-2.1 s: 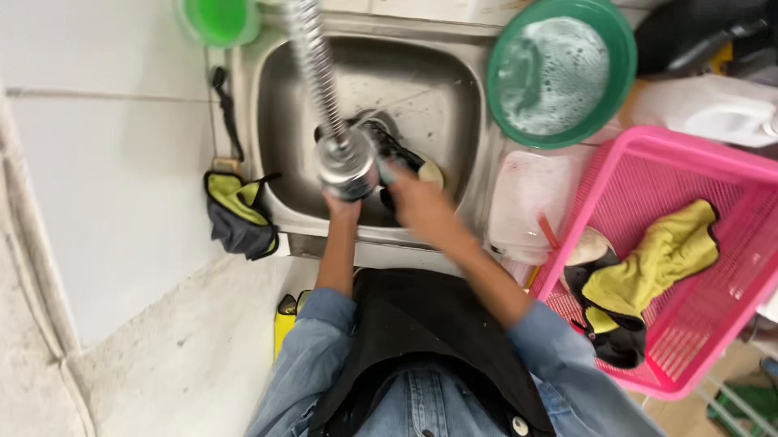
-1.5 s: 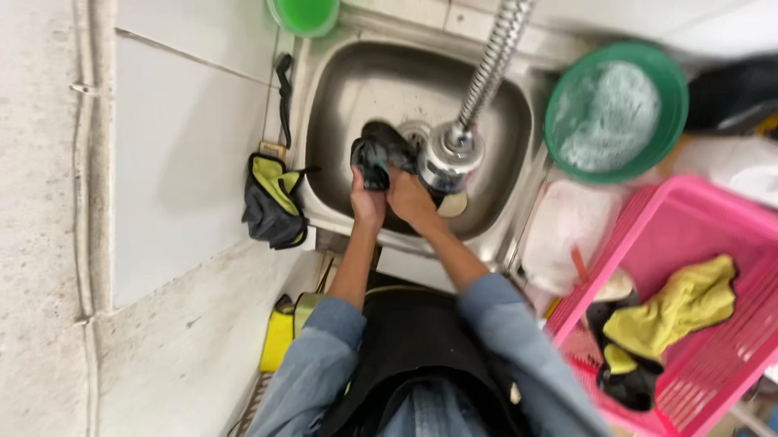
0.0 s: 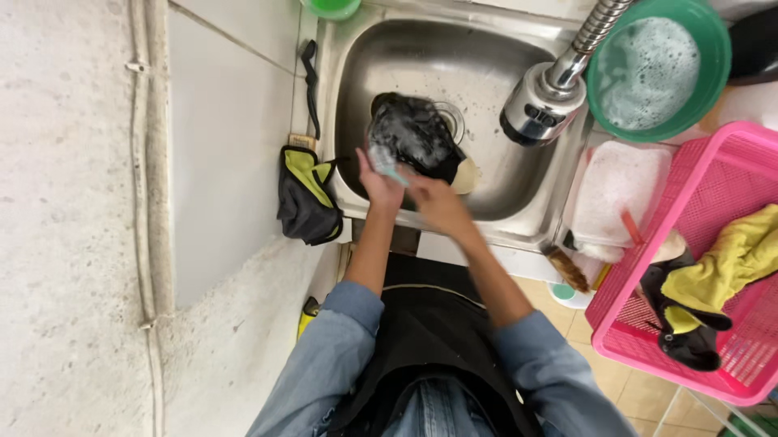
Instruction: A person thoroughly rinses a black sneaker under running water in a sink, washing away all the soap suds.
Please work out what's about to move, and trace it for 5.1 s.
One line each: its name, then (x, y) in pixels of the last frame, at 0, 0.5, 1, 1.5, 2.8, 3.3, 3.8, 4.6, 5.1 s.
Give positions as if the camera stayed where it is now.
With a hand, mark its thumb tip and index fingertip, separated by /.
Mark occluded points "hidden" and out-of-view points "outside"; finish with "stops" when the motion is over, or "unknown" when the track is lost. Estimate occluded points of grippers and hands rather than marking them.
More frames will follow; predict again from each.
black high-top sneaker: (421, 141) (423, 145) (422, 141) (405, 151) (403, 149) (404, 146) (419, 159) (455, 174) (451, 178)
light blue scrub brush with white bristles: (390, 169) (395, 165) (393, 159) (386, 175) (392, 170) (409, 182) (385, 163) (634, 111) (634, 103)
left hand: (357, 146)/(371, 134) (378, 142)/(384, 144) (377, 137)/(378, 153) (363, 166)/(361, 182) (359, 168)/(361, 189) (399, 161)/(346, 139) (380, 143)/(369, 129) (406, 174)/(406, 171) (410, 198)/(412, 197)
right hand: (410, 191)/(406, 198) (408, 181)/(396, 161) (412, 180)/(399, 164) (403, 196)/(389, 186) (405, 178)/(397, 172) (422, 186)/(414, 181) (401, 161)/(390, 164) (606, 159)/(631, 131) (619, 151)/(630, 121)

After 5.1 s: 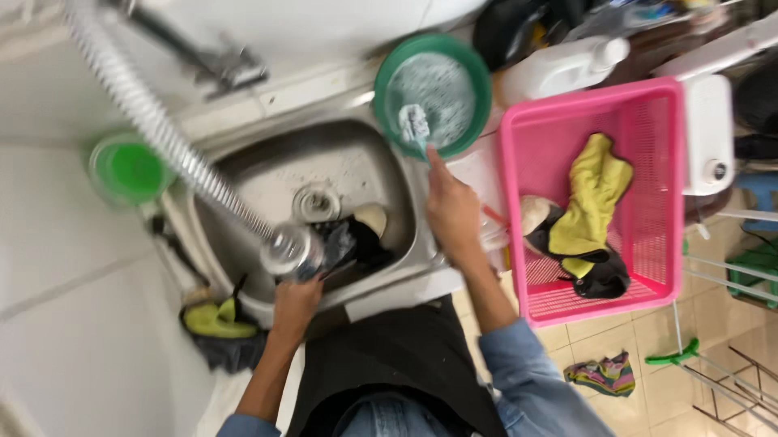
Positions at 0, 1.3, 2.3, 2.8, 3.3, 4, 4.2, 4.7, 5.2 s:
black high-top sneaker: (344, 243) (303, 341) (301, 349) (298, 359) (293, 341) (328, 229) stops
light blue scrub brush with white bristles: (421, 137) (354, 323) (366, 293) (365, 271) (333, 313) (437, 166) (440, 146) (417, 150) (403, 167)
round green plastic basin: (432, 97) (432, 97) (432, 97) (432, 97) (432, 97) (432, 97) (434, 103) (406, 117) (382, 136)
left hand: (318, 280)/(319, 279) (350, 334)/(352, 333) (338, 339)/(338, 343) (348, 342)/(346, 344) (345, 324)/(340, 330) (370, 197)/(359, 184) (399, 124)/(381, 125) (370, 155)/(349, 121) (340, 174)/(328, 136)
right hand: (433, 178)/(428, 150) (377, 333)/(383, 330) (392, 300)/(391, 298) (387, 277)/(396, 283) (347, 313)/(359, 317) (451, 199)/(446, 186) (449, 180)/(452, 157) (443, 166)/(437, 156) (440, 164)/(456, 155)

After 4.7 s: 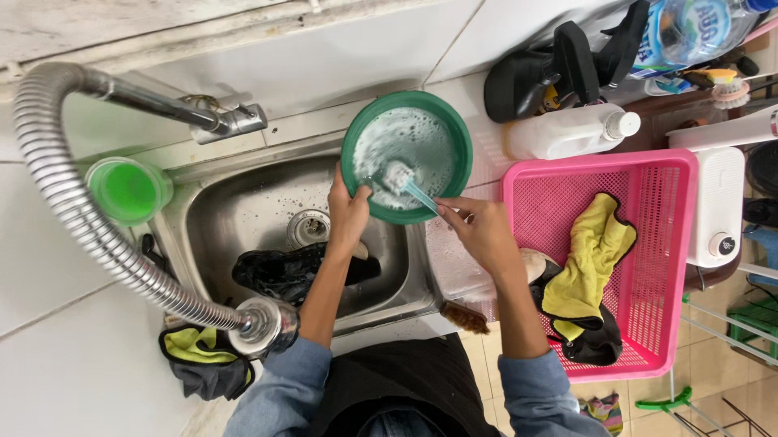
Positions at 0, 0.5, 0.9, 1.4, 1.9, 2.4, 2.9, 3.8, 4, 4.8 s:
black high-top sneaker: (299, 271) (299, 271) (299, 271) (299, 271) (260, 326) (258, 340) (287, 276) (280, 294) (294, 285) (275, 300)
light blue scrub brush with white bristles: (413, 191) (399, 205) (439, 169) (437, 182) (354, 268) (350, 272) (288, 272) (304, 279) (305, 272) (309, 278)
round green plastic basin: (406, 157) (379, 175) (407, 143) (415, 141) stops
left hand: (366, 188)/(348, 152) (334, 206)/(325, 167) (376, 178)/(350, 151) (341, 240)/(321, 245) (252, 274)/(252, 282) (347, 277)/(348, 261) (278, 273)/(262, 247) (305, 289)/(284, 241) (313, 284)/(292, 238) (282, 258)/(273, 257)
right hand: (438, 210)/(433, 199) (436, 206)/(453, 199) (458, 203)/(465, 193) (450, 231)/(451, 220) (378, 298)/(375, 304) (372, 297)/(376, 298) (295, 273)/(309, 273) (312, 285)/(324, 282) (304, 276)/(321, 271) (311, 282)/(324, 281)

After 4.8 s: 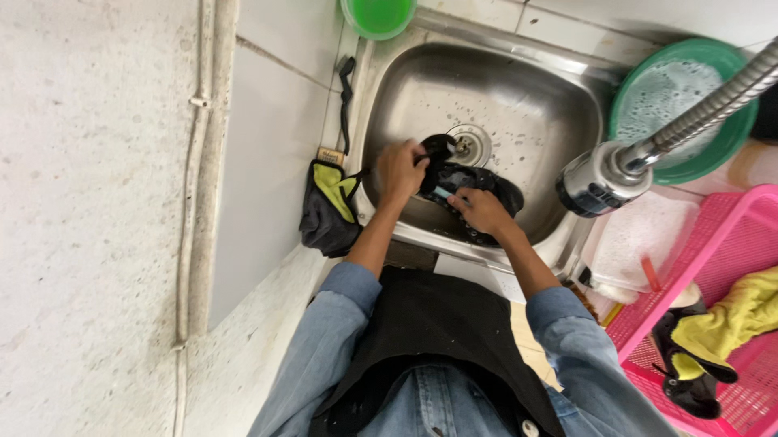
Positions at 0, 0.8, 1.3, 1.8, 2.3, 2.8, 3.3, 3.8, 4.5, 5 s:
black high-top sneaker: (466, 188) (460, 183) (464, 181) (461, 189) (457, 167) (458, 178) (482, 195) (510, 200) (509, 198) (479, 188)
light blue scrub brush with white bristles: (444, 193) (438, 187) (447, 180) (458, 176) (440, 173) (456, 166) (495, 177) (652, 137) (653, 148) (546, 205)
left hand: (429, 160)/(421, 155) (434, 186)/(423, 145) (424, 192)/(430, 148) (421, 187)/(425, 140) (419, 181)/(421, 138) (421, 187)/(428, 140) (435, 181)/(431, 144) (438, 179)/(429, 157) (425, 150)/(416, 144) (431, 144)/(428, 135)
right hand: (448, 197)/(453, 203) (444, 191)/(449, 196) (453, 178)/(460, 185) (475, 178)/(483, 189) (440, 171)/(450, 182) (465, 163)/(483, 181) (520, 205)/(525, 203) (628, 171)/(643, 153) (636, 189)/(654, 165) (543, 207)/(547, 187)

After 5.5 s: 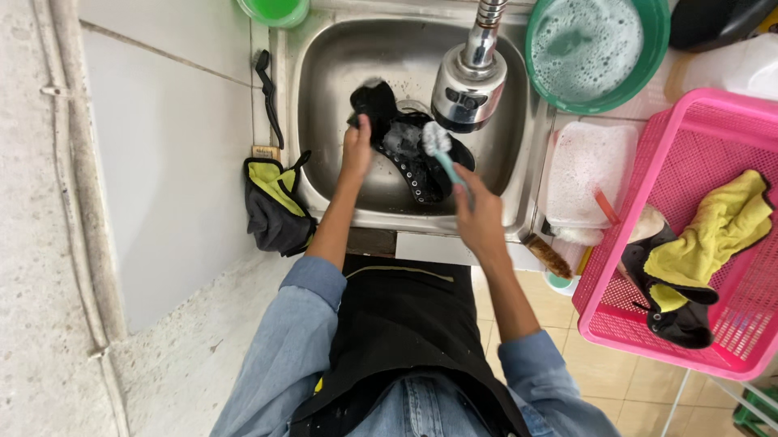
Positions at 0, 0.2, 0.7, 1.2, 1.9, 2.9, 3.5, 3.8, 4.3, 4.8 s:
black high-top sneaker: (416, 151) (413, 140) (400, 146) (394, 156) (388, 161) (379, 163) (372, 162) stops
light blue scrub brush with white bristles: (445, 158) (382, 137) (349, 150) (339, 151) (346, 164) (342, 160) (354, 171) (350, 172) (316, 177) (341, 160)
left hand: (364, 116)/(375, 115) (334, 118)/(365, 105) (316, 121)/(347, 113) (309, 140)/(335, 130) (308, 155)/(305, 151) (270, 144)/(280, 153) (255, 139)/(269, 152) (264, 140)/(275, 156) (267, 139)/(277, 154) (272, 144)/(285, 159)
right hand: (454, 188)/(450, 164) (399, 153)/(389, 135) (364, 177)/(359, 170) (357, 175)/(346, 153) (358, 183)/(353, 170) (359, 179)/(350, 166) (373, 199)/(360, 175) (368, 199)/(358, 179) (339, 205)/(324, 183) (357, 186)/(348, 165)

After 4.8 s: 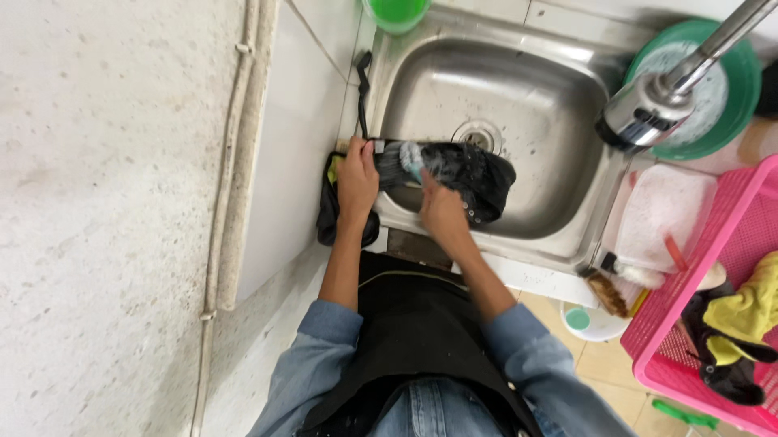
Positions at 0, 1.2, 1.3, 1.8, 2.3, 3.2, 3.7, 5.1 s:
black high-top sneaker: (455, 174) (456, 178) (455, 177) (455, 172) (457, 162) (457, 162) (460, 161) (509, 178)
light blue scrub brush with white bristles: (416, 168) (432, 187) (401, 188) (386, 171) (390, 158) (388, 168) (412, 160) (645, 118)
left hand: (365, 141)/(371, 157) (357, 138)/(361, 154) (359, 140)/(360, 156) (352, 141)/(357, 157) (352, 141)/(358, 155) (352, 140)/(355, 151) (358, 142)/(357, 150) (494, 147)/(497, 153)
right hand: (428, 194)/(421, 174) (445, 205)/(436, 192) (420, 199)/(410, 186) (400, 202)/(390, 173) (403, 185)/(395, 159) (401, 192)/(397, 190) (428, 184)/(419, 162) (632, 154)/(638, 131)

